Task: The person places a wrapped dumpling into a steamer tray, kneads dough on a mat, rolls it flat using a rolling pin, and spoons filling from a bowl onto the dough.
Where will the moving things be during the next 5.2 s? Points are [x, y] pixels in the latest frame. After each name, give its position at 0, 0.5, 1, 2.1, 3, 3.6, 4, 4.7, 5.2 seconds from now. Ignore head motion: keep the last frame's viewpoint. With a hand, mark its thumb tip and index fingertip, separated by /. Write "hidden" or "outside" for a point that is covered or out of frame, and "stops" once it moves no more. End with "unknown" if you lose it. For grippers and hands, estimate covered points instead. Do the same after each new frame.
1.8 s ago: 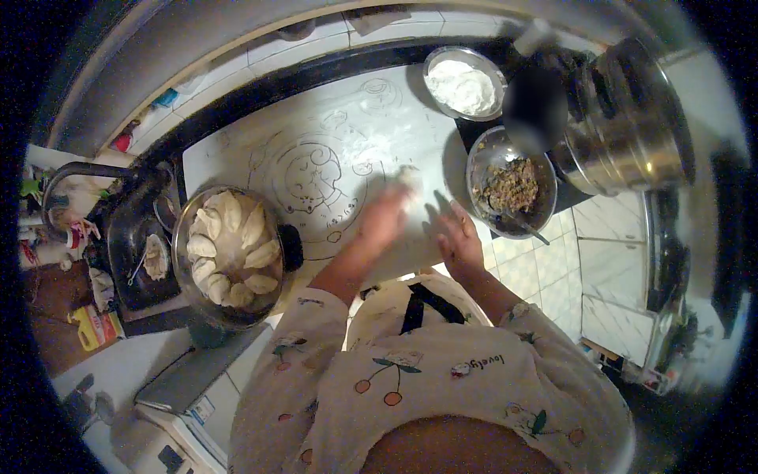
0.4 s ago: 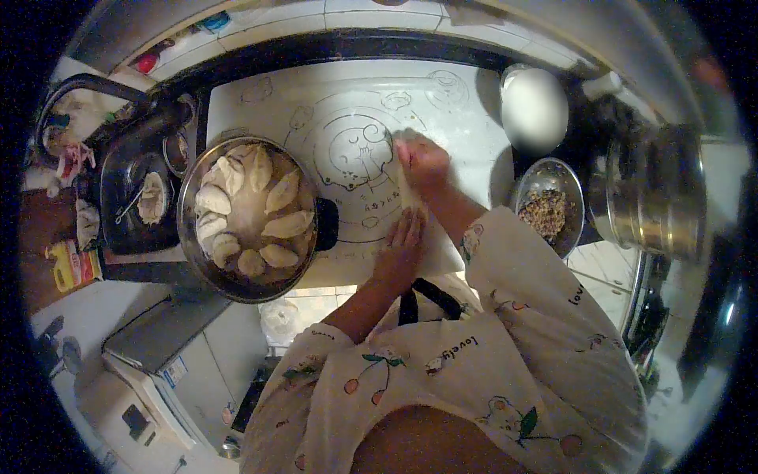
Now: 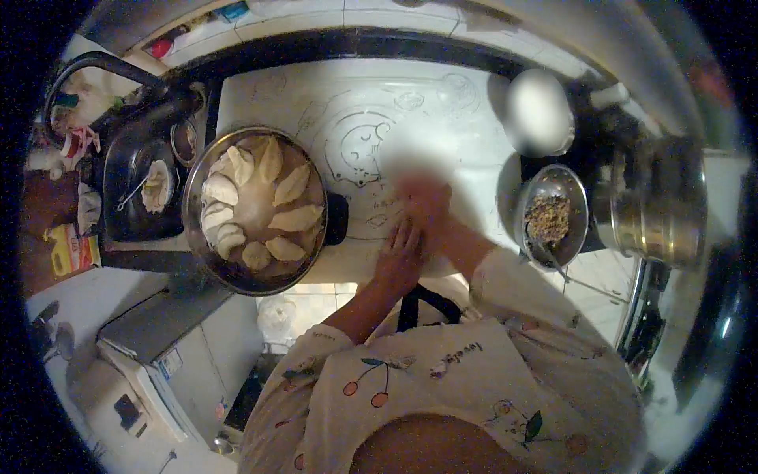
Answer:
pale dough piece: [403, 211] [399, 215] [395, 218] [386, 216] [430, 178] [441, 216] [431, 213] [397, 205] [402, 195]
left hand: [422, 257]/[420, 224] [422, 264]/[416, 229] [426, 271]/[412, 231] [412, 278]/[408, 247] [439, 169]/[413, 132] [446, 210]/[430, 171] [429, 225]/[423, 199] [407, 249]/[414, 219] [419, 255]/[414, 219]
right hand: [403, 183]/[406, 177] [393, 182]/[405, 187] [390, 181]/[401, 183] [393, 197]/[397, 196] [473, 213]/[470, 191] [478, 213]/[475, 189] [447, 207]/[441, 204] [391, 184]/[404, 198] [389, 145]/[399, 147]

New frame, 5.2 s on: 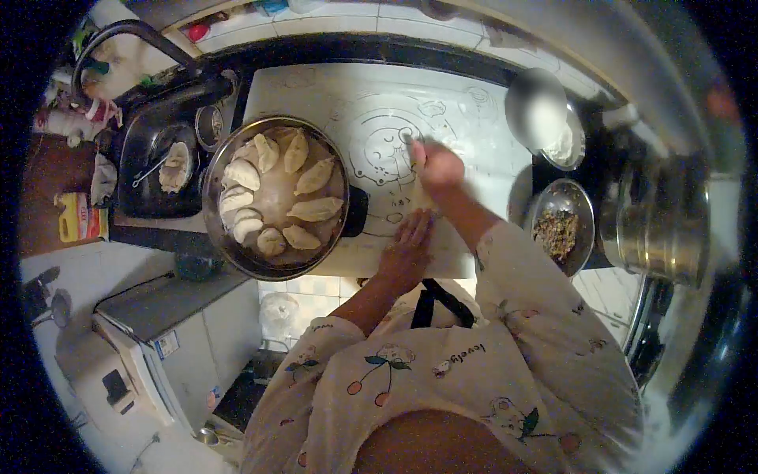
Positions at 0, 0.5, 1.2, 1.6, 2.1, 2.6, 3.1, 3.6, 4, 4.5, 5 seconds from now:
pale dough piece: [419, 196] [413, 195] [403, 213] [401, 203] [395, 216] [420, 223] [430, 232] [429, 236] [428, 222] [416, 219] [420, 211]
left hand: [431, 255]/[430, 219] [430, 264]/[428, 225] [428, 269]/[423, 233] [428, 284]/[427, 245] [387, 279]/[385, 255] [389, 264]/[387, 235] [432, 231]/[432, 215] [438, 235]/[436, 225] [412, 243]/[421, 223] [413, 265]/[427, 236] [417, 264]/[427, 232]
right hand: [411, 147]/[420, 150] [408, 144]/[417, 151] [399, 185]/[413, 196] [402, 166]/[409, 170] [396, 215]/[402, 184] [450, 227]/[455, 200] [450, 217]/[444, 203] [440, 202]/[440, 214] [423, 189]/[435, 192] [420, 187]/[425, 197] [418, 188]/[428, 204]

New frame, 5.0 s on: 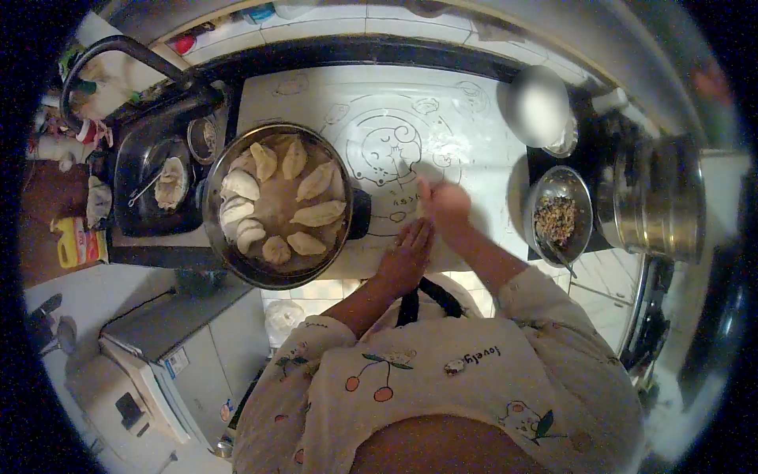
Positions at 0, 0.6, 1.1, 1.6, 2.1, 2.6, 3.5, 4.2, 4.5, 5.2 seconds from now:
pale dough piece: [422, 207] [410, 220] [432, 221] [453, 221] [463, 191] [419, 199] [460, 166] [446, 179] [436, 200] [449, 175]
left hand: [422, 260]/[430, 228] [425, 263]/[425, 227] [409, 268]/[418, 245] [460, 207]/[457, 172] [469, 194]/[459, 151] [431, 203]/[420, 203] [473, 167]/[455, 123] [442, 191]/[426, 161] [449, 211]/[433, 184] [454, 168]/[430, 130]
right hand: [418, 185]/[428, 200] [413, 194]/[416, 188] [406, 205]/[415, 202] [465, 230]/[476, 205] [472, 242]/[486, 214] [456, 271]/[454, 242] [485, 212]/[490, 188] [475, 179]/[478, 163] [440, 187]/[440, 186] [467, 192]/[464, 177]

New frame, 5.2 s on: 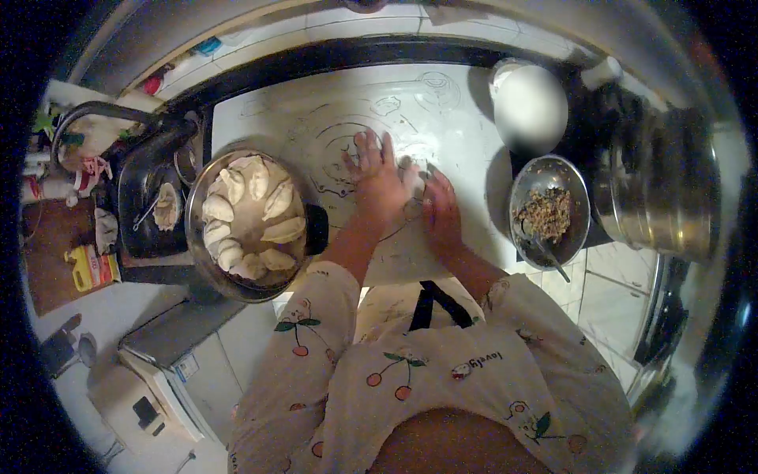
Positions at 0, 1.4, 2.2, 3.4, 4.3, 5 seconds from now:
pale dough piece: [410, 180] [414, 220] [415, 207] [394, 196] [389, 187] [401, 192]
left hand: [415, 171]/[384, 135] [422, 219]/[398, 182] [414, 170]/[392, 136] [404, 225]/[372, 183] [379, 177]/[361, 148] [412, 183]/[396, 143]
right hand: [425, 198]/[426, 180] [439, 202]/[442, 182] [446, 206]/[449, 183] [413, 204]/[403, 178] [398, 184]/[392, 152] [391, 171]/[399, 135]

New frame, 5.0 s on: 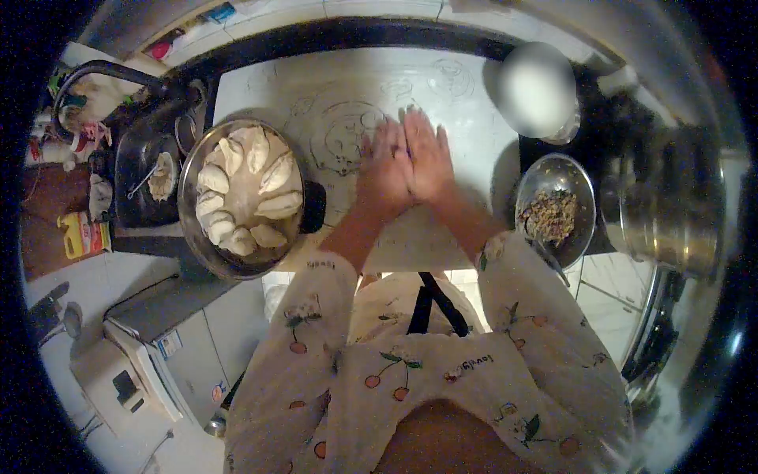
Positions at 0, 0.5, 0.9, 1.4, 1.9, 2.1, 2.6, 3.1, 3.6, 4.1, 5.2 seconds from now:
pale dough piece: [405, 175] [407, 195] [412, 199] [402, 182] [399, 199] [404, 180] [412, 211] [409, 212] [404, 204] [424, 194] [431, 187]
white rolling pin: hidden hidden hidden hidden hidden hidden hidden hidden hidden [389, 104] [439, 173]
left hand: [418, 168]/[405, 124] [404, 205]/[380, 162] [398, 230]/[388, 188] [415, 179]/[391, 133] [406, 215]/[380, 169] [391, 177]/[370, 138] [376, 229]/[370, 212] [402, 236]/[401, 195] [395, 232]/[384, 202] [423, 205]/[404, 186] [427, 141]/[432, 101]
right hand: [397, 153]/[409, 117] [424, 196]/[424, 165] [437, 207]/[432, 176] [396, 149]/[409, 113] [413, 192]/[422, 157] [415, 159]/[425, 128] [452, 214]/[452, 200] [410, 189]/[423, 153] [406, 109]/[404, 79] [437, 150]/[445, 133] [461, 189]/[490, 166]

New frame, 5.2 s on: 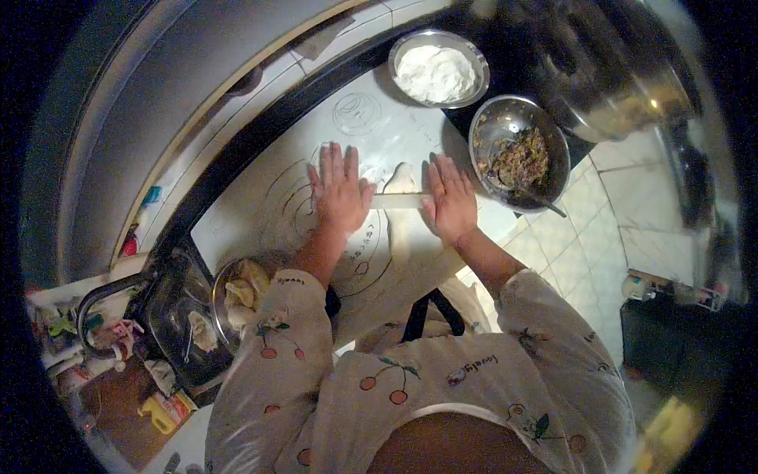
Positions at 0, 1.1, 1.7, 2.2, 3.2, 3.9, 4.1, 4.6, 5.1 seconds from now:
pale dough piece: [400, 216] [399, 235] [398, 242] [401, 241] [398, 242] [399, 223] stops
white rolling pin: [397, 201] [393, 269] [386, 232] [400, 205] [393, 200] [395, 162] [395, 152] [394, 161] [406, 200]
left hand: [370, 184]/[350, 150] [392, 288]/[375, 251] [407, 306]/[401, 281] [394, 190]/[377, 154] [384, 183]/[367, 147] [382, 136]/[366, 109] [380, 121]/[361, 97] [379, 134]/[365, 111] [387, 161]/[366, 134]
right hand: [424, 200]/[435, 164] [416, 292]/[422, 264] [430, 243]/[424, 221] [409, 185]/[420, 153] [405, 192]/[418, 158] [416, 125]/[422, 132] [414, 117]/[421, 124] [413, 178]/[420, 155] [420, 190]/[431, 162]

